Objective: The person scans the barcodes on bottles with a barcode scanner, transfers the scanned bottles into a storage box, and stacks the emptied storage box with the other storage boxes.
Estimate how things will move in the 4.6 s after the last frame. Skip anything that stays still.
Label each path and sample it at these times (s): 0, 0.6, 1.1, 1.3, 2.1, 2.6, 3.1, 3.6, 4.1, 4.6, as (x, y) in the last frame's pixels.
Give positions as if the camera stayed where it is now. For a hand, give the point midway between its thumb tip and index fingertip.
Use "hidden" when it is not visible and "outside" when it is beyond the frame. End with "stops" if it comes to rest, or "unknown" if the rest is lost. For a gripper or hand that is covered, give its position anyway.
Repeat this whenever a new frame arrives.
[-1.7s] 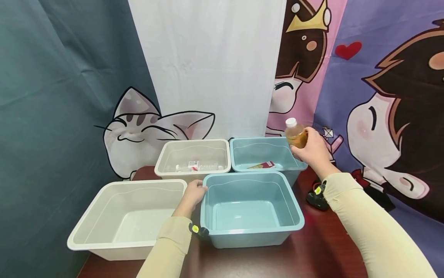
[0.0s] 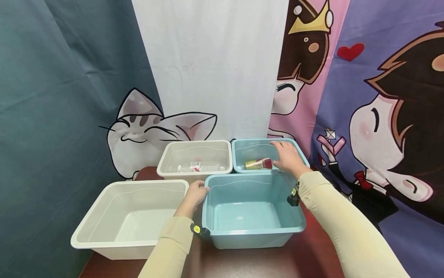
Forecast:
empty blue storage box: (252, 212) (252, 212) (252, 212) (252, 212) (252, 212) (252, 212) (253, 204) (249, 193) (237, 184) (224, 179)
left hand: (206, 187) (206, 187) (206, 186) (206, 186) (201, 186) (200, 184) (195, 176) (186, 165) (172, 154) (156, 145)
right hand: (272, 152) (276, 151) (291, 157) (294, 165) (292, 179) (294, 179) (298, 171) (297, 157) (289, 148) (279, 140)

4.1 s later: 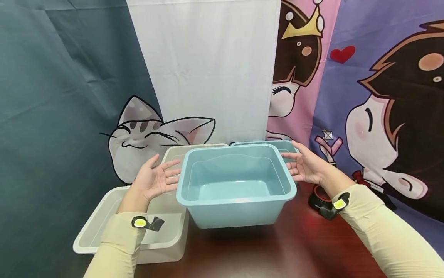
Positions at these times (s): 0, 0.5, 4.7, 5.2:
empty blue storage box: (235, 186) (221, 181) (127, 208) (132, 213)
left hand: (170, 157) (154, 149) unknown
right hand: (285, 149) (275, 141) (178, 171) (180, 182)

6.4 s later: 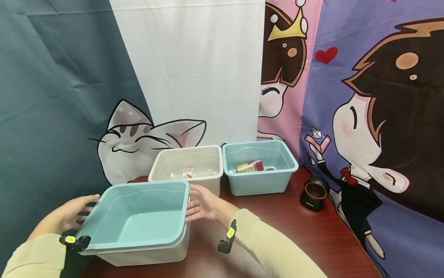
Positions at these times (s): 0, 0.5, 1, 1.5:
right hand: (186, 190) (188, 189) (189, 188) (207, 173)

